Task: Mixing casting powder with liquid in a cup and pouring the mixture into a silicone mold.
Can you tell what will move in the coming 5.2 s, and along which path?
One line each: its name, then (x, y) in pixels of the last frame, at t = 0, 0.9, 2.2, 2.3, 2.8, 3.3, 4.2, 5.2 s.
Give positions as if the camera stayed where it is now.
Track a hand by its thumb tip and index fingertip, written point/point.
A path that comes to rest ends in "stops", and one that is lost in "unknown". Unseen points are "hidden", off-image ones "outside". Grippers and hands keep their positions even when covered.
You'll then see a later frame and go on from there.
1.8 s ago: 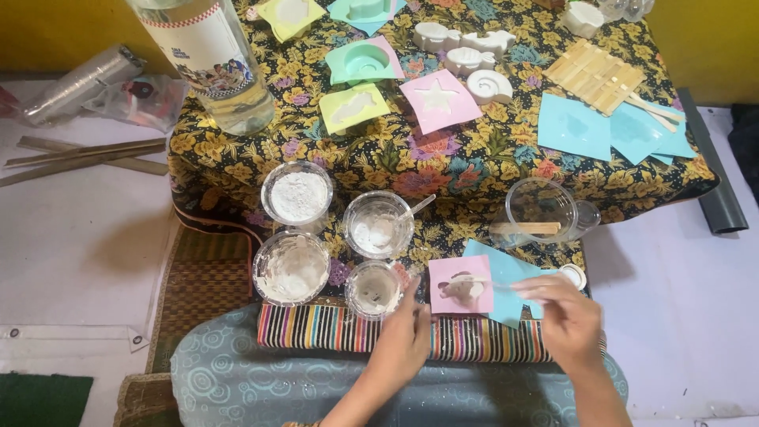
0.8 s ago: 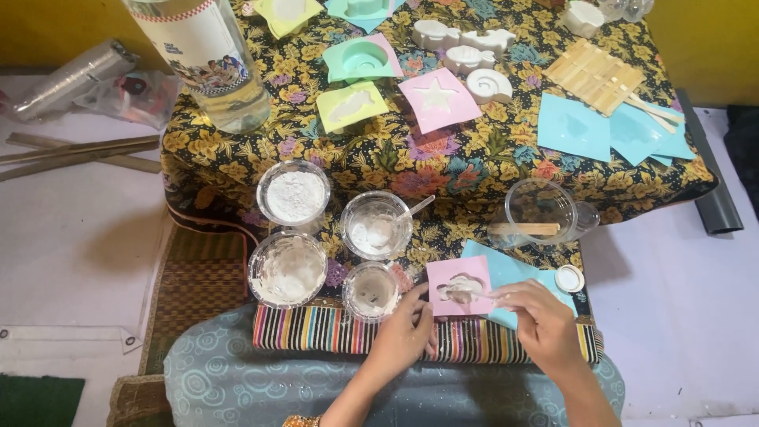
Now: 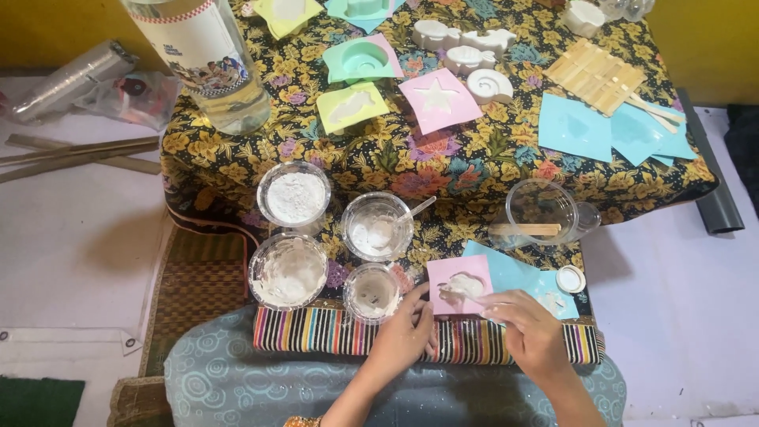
small clear plastic mixing cup: (372, 293) (372, 293) (372, 293) (372, 293) (372, 293) (372, 293) (382, 315) (446, 341)
clear plastic spoon: (477, 300) (495, 298) (477, 296) (486, 293) (495, 293) (499, 295) (401, 323) (466, 352)
left hand: (433, 308)/(430, 284) (434, 312)/(432, 285) (435, 311)/(431, 283) (436, 311)/(432, 283) (436, 312)/(431, 283) (436, 310)/(432, 284) (406, 318)/(373, 286) (462, 327)/(461, 303)
right hand: (506, 312)/(486, 311) (525, 311)/(508, 310) (509, 301)/(488, 308) (524, 301)/(501, 302) (533, 305)/(512, 306) (541, 311)/(520, 315) (425, 352)/(412, 352) (474, 380)/(477, 377)

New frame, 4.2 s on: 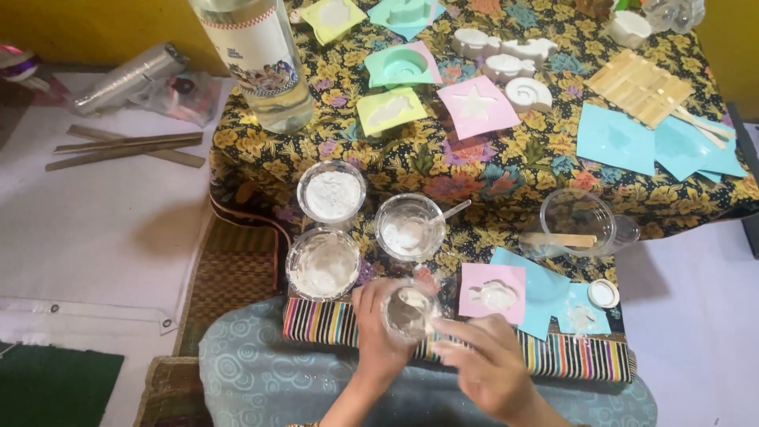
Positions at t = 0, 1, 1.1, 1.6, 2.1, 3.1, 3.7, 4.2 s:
small clear plastic mixing cup: (409, 312) (476, 342) (485, 346) (489, 326) (484, 311) (468, 313) (417, 286) (411, 289)
clear plastic spoon: (429, 320) (495, 353) (499, 357) (506, 339) (529, 313) (520, 322) (537, 315) (523, 312)
left hand: (433, 317)/(402, 283) (491, 329)/(492, 305) (496, 343)/(499, 311) (499, 324)/(499, 296) (483, 346)/(489, 284) (462, 337)/(468, 286) (426, 317)/(403, 272) (459, 338)/(456, 317)
right hand: (452, 350)/(440, 350) (503, 381)/(506, 378) (506, 378)/(507, 374) (526, 349)/(509, 350) (573, 317)/(563, 316) (564, 334)/(558, 326) (568, 356)/(558, 354) (552, 342)/(538, 338)

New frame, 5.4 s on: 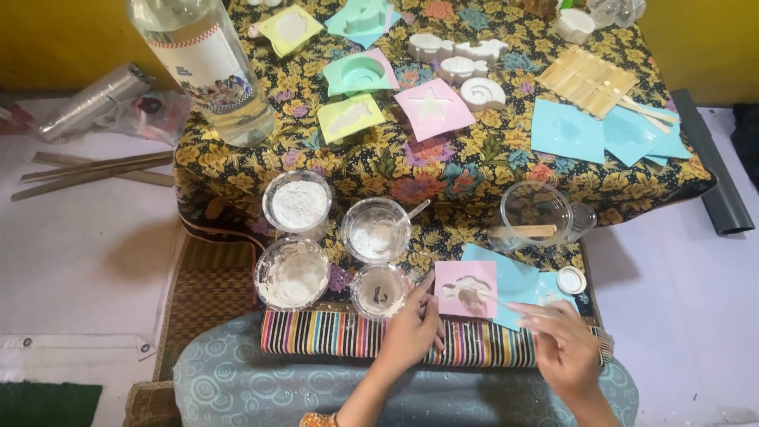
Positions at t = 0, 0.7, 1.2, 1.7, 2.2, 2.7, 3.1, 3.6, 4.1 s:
clear plastic spoon: (498, 301) (498, 296) (495, 304) (500, 303) (499, 303) (507, 315) (484, 299) (483, 301) (504, 300)
right hand: (529, 321)/(516, 321) (534, 311)/(517, 312) (526, 328)/(509, 326) (535, 329)/(521, 330) (536, 330)/(517, 326) (547, 331)/(529, 336) (521, 307)/(503, 314) (519, 305)/(497, 309) (543, 319)/(528, 320)

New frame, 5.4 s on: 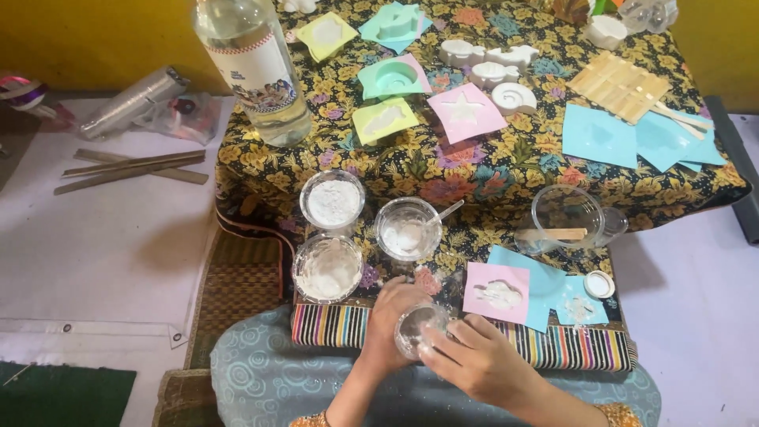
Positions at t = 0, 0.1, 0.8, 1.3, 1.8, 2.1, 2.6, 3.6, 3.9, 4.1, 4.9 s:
small clear plastic mixing cup: (421, 332) (425, 335) (431, 329) (438, 344) (445, 316) (429, 330) (435, 349) (439, 323) (439, 334) (441, 331) (452, 342)
clear plastic spoon: (422, 342) (426, 341) (462, 340) (445, 357) (478, 328) (486, 333) (447, 353) (501, 327) (482, 341) (484, 344) (467, 365)
left hand: (442, 325)/(432, 302) (442, 323)/(436, 306) (442, 312)/(423, 299) (447, 327)/(430, 317) (463, 338)/(442, 284) (444, 347)/(427, 297) (435, 324)/(433, 313) (444, 355)/(445, 293) (439, 369)/(458, 308) (448, 363)/(457, 306) (452, 371)/(467, 311)
right hand: (428, 357)/(426, 349) (432, 352)/(428, 346) (484, 351)/(474, 342) (450, 366)/(439, 367) (530, 338)/(518, 330) (540, 356)/(524, 353) (461, 357)/(451, 351) (555, 343)/(546, 336) (518, 366)/(504, 365) (524, 362)/(515, 359) (491, 394)/(474, 387)

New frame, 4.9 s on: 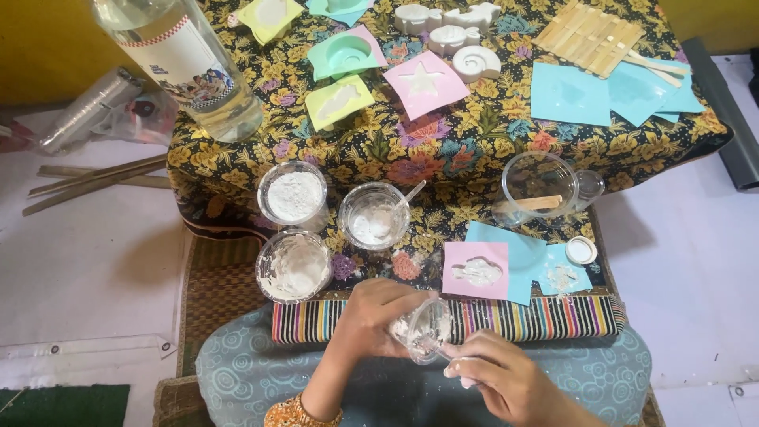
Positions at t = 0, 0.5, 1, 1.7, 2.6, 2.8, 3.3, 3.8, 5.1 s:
small clear plastic mixing cup: (422, 329) (426, 306) (412, 305) (422, 331) (364, 279) (370, 282) stops
clear plastic spoon: (441, 350) (461, 321) (475, 304) (442, 345) (527, 291) (524, 287) (501, 293) (503, 280) (502, 280)
left hand: (422, 359)/(436, 295) (439, 336)/(435, 278) (425, 334)/(428, 277) (418, 365)/(435, 303) (395, 299)/(362, 264) (393, 307)/(349, 265) (444, 298)/(427, 261) (440, 271)/(446, 266) (438, 270)/(435, 259)
right hand: (465, 378)/(450, 371) (503, 318)/(483, 324) (525, 304)/(509, 296) (466, 346)/(451, 359) (585, 300)/(562, 291) (561, 315)/(552, 298) (521, 320)/(518, 302) (526, 320)/(527, 301) (521, 310)/(526, 308)

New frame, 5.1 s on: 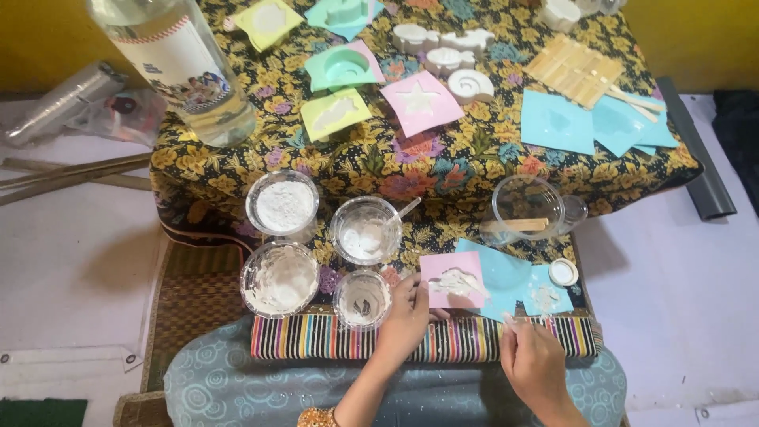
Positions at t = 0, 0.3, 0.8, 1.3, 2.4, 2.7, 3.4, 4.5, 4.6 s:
clear plastic spoon: (487, 299) (485, 302) (486, 300) (500, 316) (478, 285) (292, 260) (287, 262) (273, 260) (277, 259)
right hand: (506, 330)/(510, 328) (506, 326)/(506, 316) (504, 323)/(509, 329) (522, 341)/(527, 349) (510, 304)/(504, 296) (337, 259)/(324, 278) (298, 224)/(301, 245) (284, 237)/(300, 235) (293, 233)/(304, 231)

